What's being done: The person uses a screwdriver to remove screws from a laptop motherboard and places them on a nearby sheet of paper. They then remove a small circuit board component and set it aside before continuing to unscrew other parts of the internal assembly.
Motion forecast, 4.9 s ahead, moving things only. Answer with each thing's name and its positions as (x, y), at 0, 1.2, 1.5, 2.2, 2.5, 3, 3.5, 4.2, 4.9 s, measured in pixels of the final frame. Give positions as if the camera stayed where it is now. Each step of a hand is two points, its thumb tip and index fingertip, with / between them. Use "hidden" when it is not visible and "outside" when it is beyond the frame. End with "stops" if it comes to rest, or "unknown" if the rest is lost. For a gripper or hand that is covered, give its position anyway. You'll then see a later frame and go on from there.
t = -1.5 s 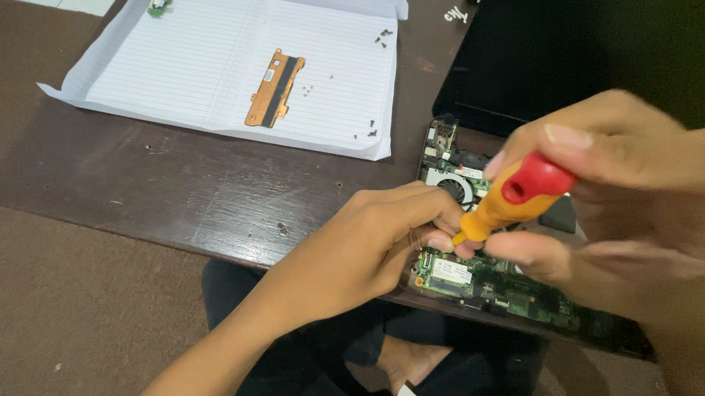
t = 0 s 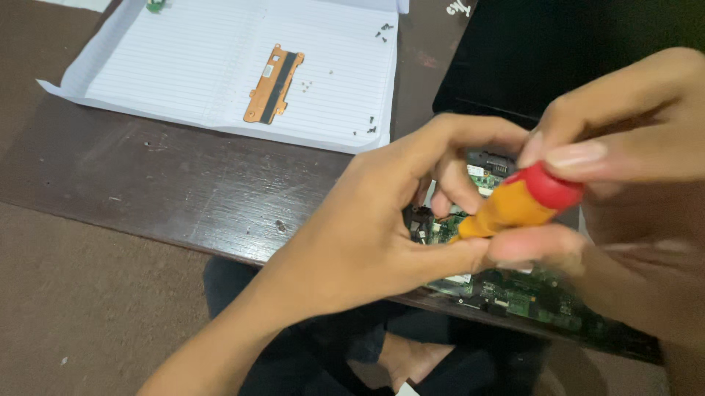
orange screwdriver with red cap: (507, 209) (505, 198) (507, 193) (503, 211) (510, 196) (504, 203) (520, 196) (519, 161) (569, 137)
left hand: (503, 245)/(521, 143) (491, 243)/(501, 102) (487, 243)/(510, 90) (510, 252)/(518, 130) (483, 226)/(500, 98) (491, 249)/(515, 125) (471, 250)/(498, 178) (428, 256)/(441, 241) (443, 244)/(444, 243)
right hand: (520, 226)/(532, 148) (516, 221)/(594, 98) (496, 215)/(533, 122) (478, 241)/(494, 132) (523, 221)/(563, 126) (516, 244)/(554, 159) (509, 218)/(507, 122) (493, 203)/(523, 65) (540, 168)/(606, 19)

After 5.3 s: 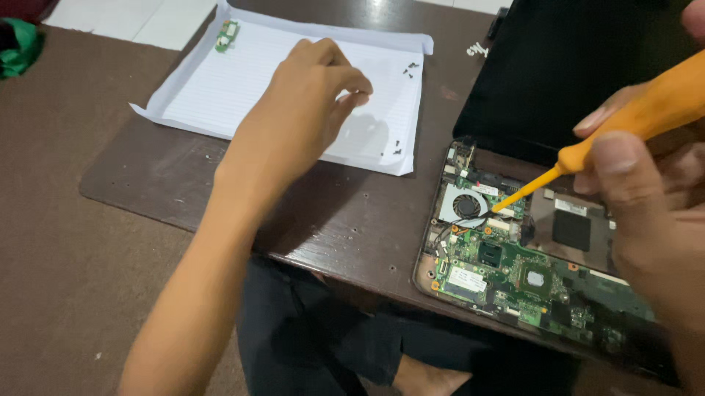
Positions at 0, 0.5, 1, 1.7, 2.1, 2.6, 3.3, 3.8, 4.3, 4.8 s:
orange screwdriver with red cap: (622, 126) (612, 139) (609, 139) (554, 181) (535, 248) (527, 243) (525, 243) (549, 222) (590, 170) (565, 170)
small wireless card with white label: (467, 279) (467, 279) (467, 279) (467, 279) (467, 279) (473, 284) (473, 281) (481, 257) (505, 220) (490, 230)
left hand: (357, 97)/(366, 100) (347, 89)/(352, 103) (346, 95)/(356, 105) (464, 269)/(458, 253) (467, 267)/(453, 262) (469, 265)/(458, 259) (467, 260)/(455, 261) (468, 233)/(468, 241) (499, 240)/(503, 201) (479, 252)/(482, 211)
right hand: (607, 128)/(594, 125) (596, 151)/(648, 63) (588, 148)/(648, 59) (513, 193)/(510, 165) (487, 283)/(527, 293) (484, 271)/(504, 297) (478, 269)/(549, 282) (495, 252)/(503, 268) (550, 181)/(510, 185) (535, 177)/(497, 125)

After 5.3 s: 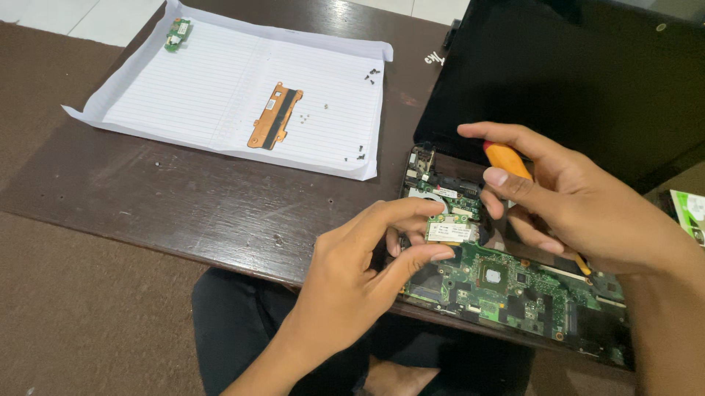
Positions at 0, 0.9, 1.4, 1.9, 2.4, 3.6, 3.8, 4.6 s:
orange screwdriver with red cap: (514, 171) (513, 172) (516, 174) (516, 174) (519, 177) (520, 197) stops
right hand: (490, 174)/(456, 132) (487, 180)/(451, 139) (488, 183)/(452, 138) (489, 184)/(453, 140) (490, 184)/(453, 142) (463, 258)/(456, 215) (462, 259)/(458, 219) (466, 261)/(464, 216)

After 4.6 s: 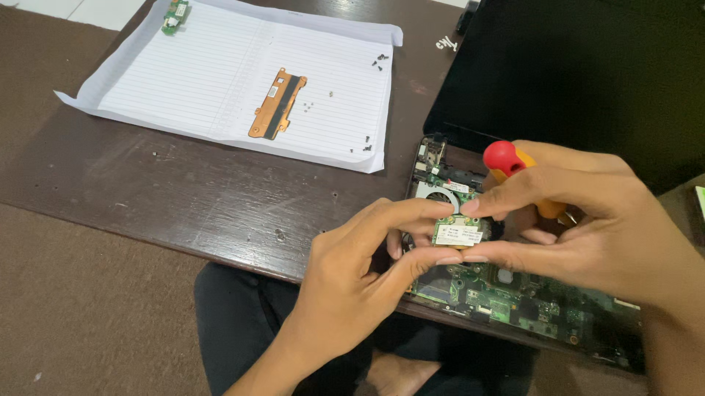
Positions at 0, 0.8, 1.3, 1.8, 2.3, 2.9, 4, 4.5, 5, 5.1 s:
orange screwdriver with red cap: (540, 198) (536, 198) (544, 188) (547, 189) (529, 200) (529, 206) (531, 204) (558, 203) (563, 187) (567, 191)
small wireless card with white label: (457, 232) (458, 234) (442, 238) (446, 246) (444, 241) (445, 242) (448, 243) (447, 247) (478, 251) (443, 232)
left hand: (448, 252)/(448, 212) (451, 260)/(446, 203) (450, 261)/(438, 217) (464, 269)/(452, 202) (457, 259)/(440, 212) (463, 269)/(436, 210) (461, 265)/(446, 212) (471, 265)/(455, 218) unknown
right hand: (475, 262)/(474, 214) (471, 269)/(468, 215) (469, 246)/(467, 189) (477, 226)/(470, 190) (474, 259)/(461, 218) (471, 260)/(466, 227) (472, 265)/(464, 229) (482, 260)/(461, 217) (496, 276)/(493, 233) (496, 278)/(491, 234)

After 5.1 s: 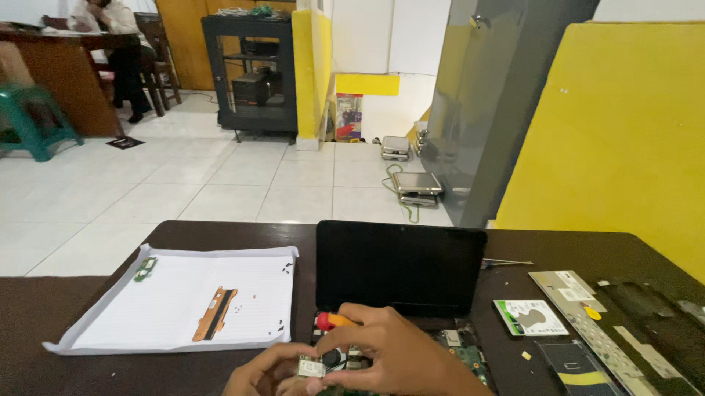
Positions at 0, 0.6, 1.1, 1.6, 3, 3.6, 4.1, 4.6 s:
orange screwdriver with red cap: (344, 323) (342, 320) (348, 311) (348, 310) (347, 303) stops
small wireless card with white label: (312, 367) (308, 362) (312, 353) (310, 346) (246, 279) (250, 281) (251, 285) (250, 287)
left hand: (321, 382)/(318, 351) (316, 373)/(312, 351) (303, 371)/(300, 342) (301, 356)/(298, 337) (247, 288)/(251, 279) (215, 303)/(243, 285) (227, 297)/(252, 282) (224, 293)/(251, 285)
right hand: (324, 379)/(316, 355) (323, 376)/(310, 354) (323, 366)/(319, 345) (324, 366)/(316, 336) (329, 342)/(313, 327) stops

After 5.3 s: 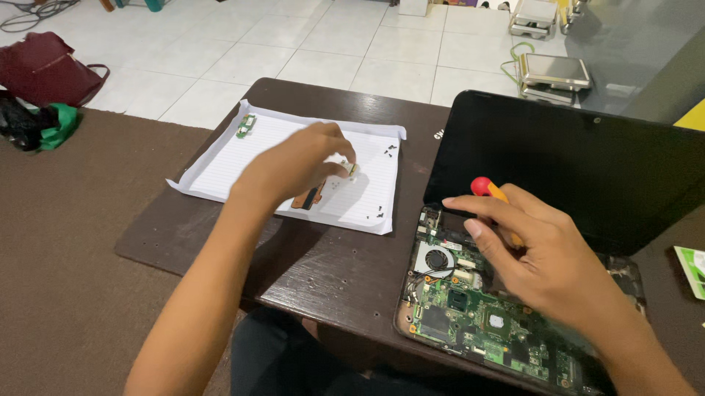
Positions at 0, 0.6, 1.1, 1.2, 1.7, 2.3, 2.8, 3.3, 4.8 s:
orange screwdriver with red cap: (502, 202) (499, 205) (511, 186) (526, 171) (547, 221) (654, 299) (640, 298) (628, 286) hidden
left hand: (342, 169)/(349, 166) (350, 175)/(356, 167) (345, 163)/(364, 156) (363, 213)/(392, 191) (448, 336)/(427, 271) (398, 276)/(426, 269) (423, 269)/(416, 263) (389, 260)/(428, 252) (429, 286)/(429, 258)
right hand: (473, 228)/(446, 206) (469, 230)/(443, 208) (488, 214)/(459, 192) (506, 202)/(476, 172) (527, 224)/(527, 179) (651, 293)/(641, 261) (617, 297)/(626, 254) (611, 298)/(631, 248) unknown

